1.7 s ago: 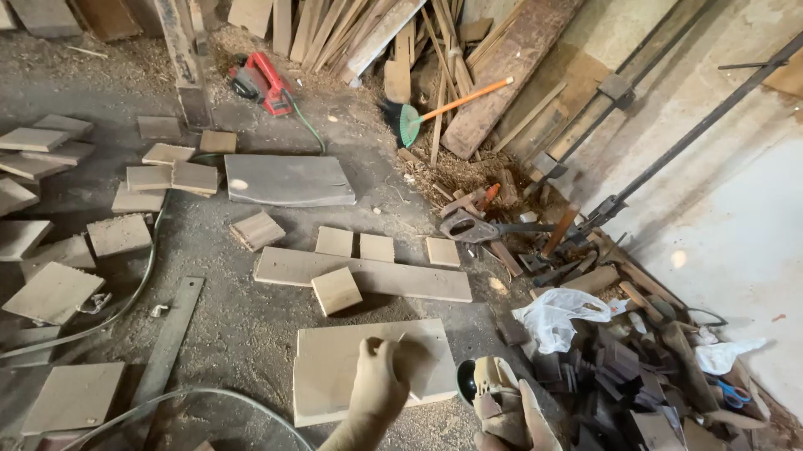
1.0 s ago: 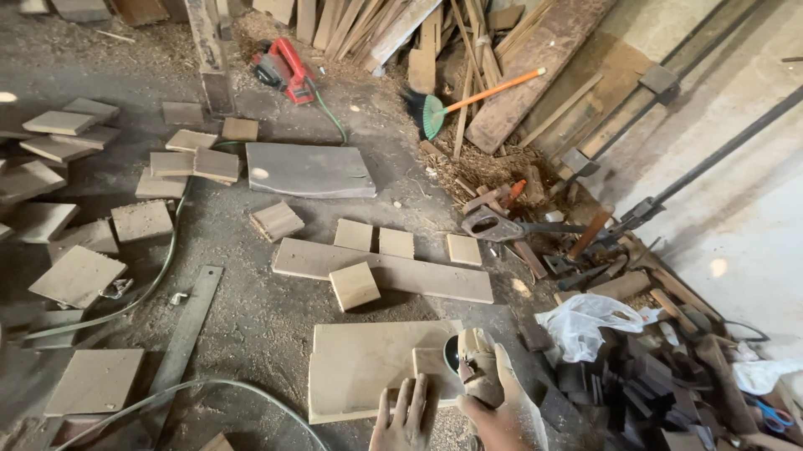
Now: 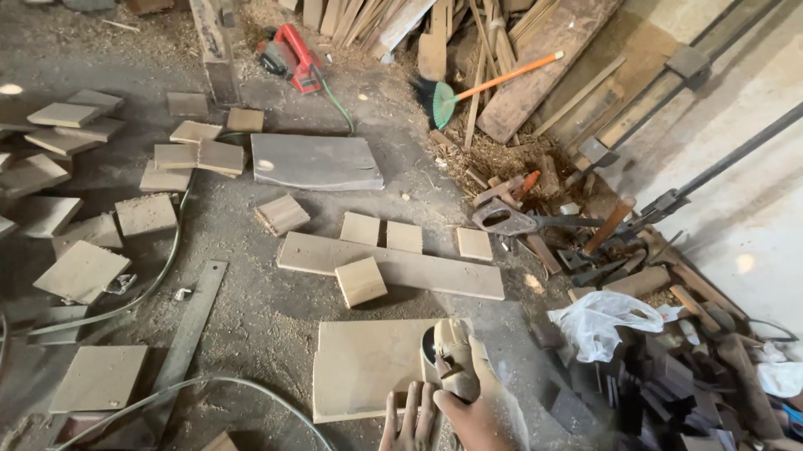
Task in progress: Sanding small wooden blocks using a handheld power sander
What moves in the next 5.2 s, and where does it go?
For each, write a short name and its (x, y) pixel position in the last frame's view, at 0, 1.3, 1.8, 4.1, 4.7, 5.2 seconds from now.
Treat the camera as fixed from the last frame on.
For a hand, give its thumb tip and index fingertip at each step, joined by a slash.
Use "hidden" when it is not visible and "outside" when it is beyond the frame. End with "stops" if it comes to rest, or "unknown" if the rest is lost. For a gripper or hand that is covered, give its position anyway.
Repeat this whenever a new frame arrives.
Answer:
beige handheld power sander: (453, 356) (480, 378) (450, 370) (524, 412) (475, 371) (441, 352)
left hand: (425, 413)/(436, 391) (428, 418)/(442, 396) (430, 422)/(433, 399) (453, 424)/(429, 367) (424, 410)/(436, 386) (417, 418)/(432, 390)
right hand: (445, 399)/(468, 332) (470, 421)/(501, 368) (445, 419)/(477, 352) (496, 450)/(515, 385) (464, 413)/(488, 349) (430, 394)/(463, 330)

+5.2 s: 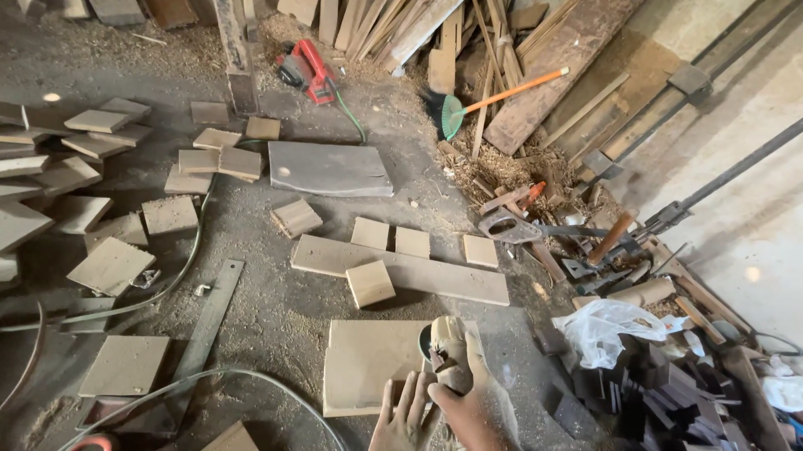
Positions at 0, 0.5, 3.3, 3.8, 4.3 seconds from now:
beige handheld power sander: (449, 352) (486, 374) hidden hidden (477, 368)
small square wooden block: (427, 373) (442, 370) (323, 396) (401, 380) (423, 388)
left hand: (424, 419)/(439, 392) (426, 415)/(447, 392) (323, 414)/(295, 390) (404, 388)/(401, 375) (423, 401)/(420, 394)
right hand: (438, 392)/(470, 331) (472, 412)/(503, 349) unknown

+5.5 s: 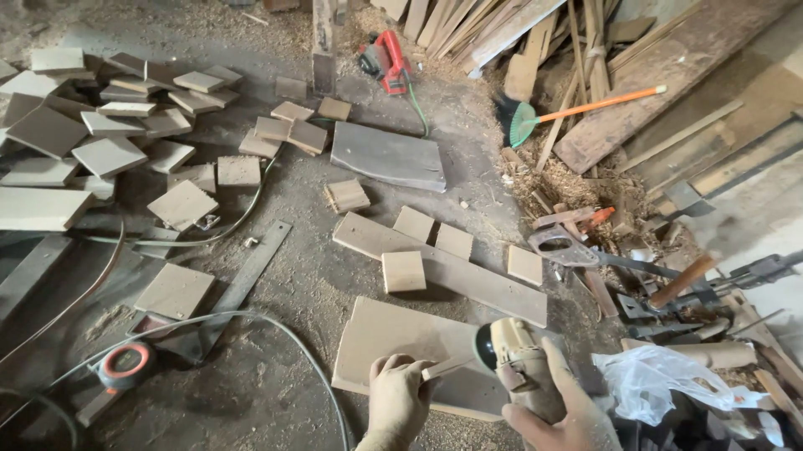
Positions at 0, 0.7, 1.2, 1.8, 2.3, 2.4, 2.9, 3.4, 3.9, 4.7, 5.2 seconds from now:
beige handheld power sander: (521, 365) (530, 375) (511, 370) (471, 380) (476, 375) (471, 376) (504, 364) (468, 384) (549, 372) (569, 396) (515, 372)
small square wooden block: (445, 370) (447, 373) (443, 376) (429, 379) (431, 381) (431, 383) (440, 376) (427, 385) (446, 371) (446, 341) (444, 371)
left hand: (436, 381)/(436, 370) (442, 383)/(446, 379) (439, 386)/(441, 376) (432, 385)/(435, 385) (433, 387)/(438, 384) (435, 389)/(439, 386) (432, 388)/(436, 377) (428, 393)/(433, 391) (442, 383)/(461, 359) (451, 364)/(446, 347) (442, 382)/(446, 380)
right hand: (513, 419)/(544, 345) (518, 431)/(557, 357) (506, 424)/(533, 351) (495, 357)/(476, 363) (499, 370)/(489, 355) (495, 361)/(478, 362) (495, 422)/(520, 345) (494, 363)/(476, 367) (533, 423)/(581, 354) outside/(600, 383) (508, 433)/(539, 355)

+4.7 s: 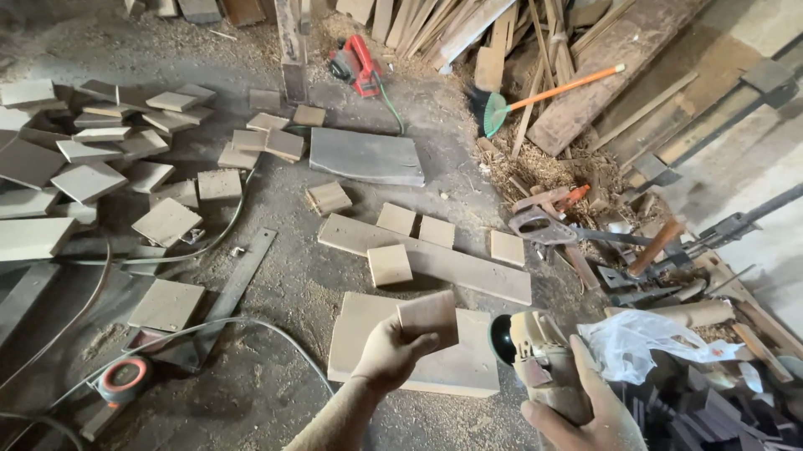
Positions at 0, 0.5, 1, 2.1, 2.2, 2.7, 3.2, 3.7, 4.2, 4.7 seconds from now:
beige handheld power sander: (543, 361) (491, 342) (475, 341) (459, 347) (457, 348) (463, 347) (462, 352) (536, 348) (550, 376) (544, 384)
small square wooden block: (428, 322) (429, 351) (428, 355) (423, 359) (422, 361) (425, 358) (422, 361) (430, 344) (435, 323) (437, 317)
left hand: (433, 343)/(429, 328) (428, 361)/(431, 360) (429, 364)/(434, 356) (428, 361)/(426, 361) (426, 362)/(426, 364) (427, 363)/(429, 359) (425, 363)/(426, 363) (433, 359)/(436, 349) (443, 342)/(444, 330) (444, 334)/(445, 329)
right hand: (534, 418)/(571, 346) (488, 398)/(513, 325) (471, 394)/(494, 320) (458, 406)/(483, 325) (456, 406)/(477, 327) (459, 403)/(485, 321) (456, 408)/(482, 326) (522, 401)/(561, 330) (537, 433)/(579, 362) (533, 440)/(570, 369)

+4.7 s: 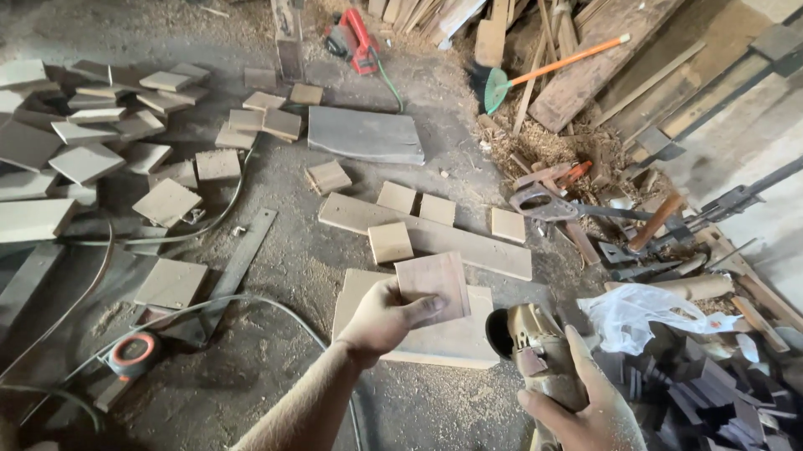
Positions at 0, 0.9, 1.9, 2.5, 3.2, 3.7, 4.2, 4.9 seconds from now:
beige handheld power sander: (540, 352) (477, 318) (475, 310) (466, 310) (463, 312) (449, 314) (513, 306) (538, 356)
small square wooden block: (433, 289) (427, 325) (428, 325) (428, 328) (425, 327) (421, 330) (421, 306) (425, 292)
left hand: (440, 305)/(442, 301) (432, 330)/(429, 328) (432, 328)/(430, 323) (428, 332)/(431, 325) (428, 330)/(428, 323) (425, 333)/(423, 331) (426, 322)/(429, 316) (433, 311)/(434, 306)
right hand: (528, 404)/(566, 337) (476, 374)/(497, 298) (475, 365)/(495, 286) (464, 366)/(489, 280) (463, 367)/(482, 290) (449, 367)/(470, 291) (500, 363)/(542, 293) (524, 411)/(566, 341)

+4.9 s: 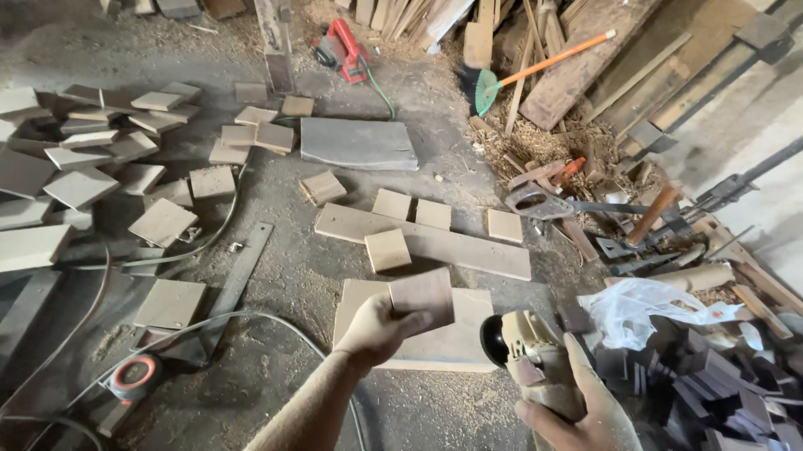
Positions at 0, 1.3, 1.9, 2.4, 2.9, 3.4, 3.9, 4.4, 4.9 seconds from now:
beige handheld power sander: (537, 360) (493, 315) (526, 345) (470, 327) (451, 330) (499, 312) (444, 332) (525, 330) (516, 337)
small square wooden block: (422, 301) (432, 332) (426, 328) (423, 337) (415, 339) (434, 330) (432, 328) (429, 327) (439, 331)
left hand: (431, 320)/(431, 314) (428, 343)/(426, 338) (417, 331)/(423, 328) (427, 343)/(426, 337) (420, 342)/(421, 341) (427, 344)/(425, 340) (419, 344)/(420, 344) (420, 346)/(416, 331) (425, 345)/(424, 337)
right hand: (526, 416)/(564, 344) (489, 365)/(516, 284) (518, 395)/(549, 329) (470, 381)/(490, 304) (456, 383)/(475, 304) (493, 364)/(519, 292) (449, 390)/(463, 310) (514, 379)/(547, 315) (506, 389)/(540, 321)

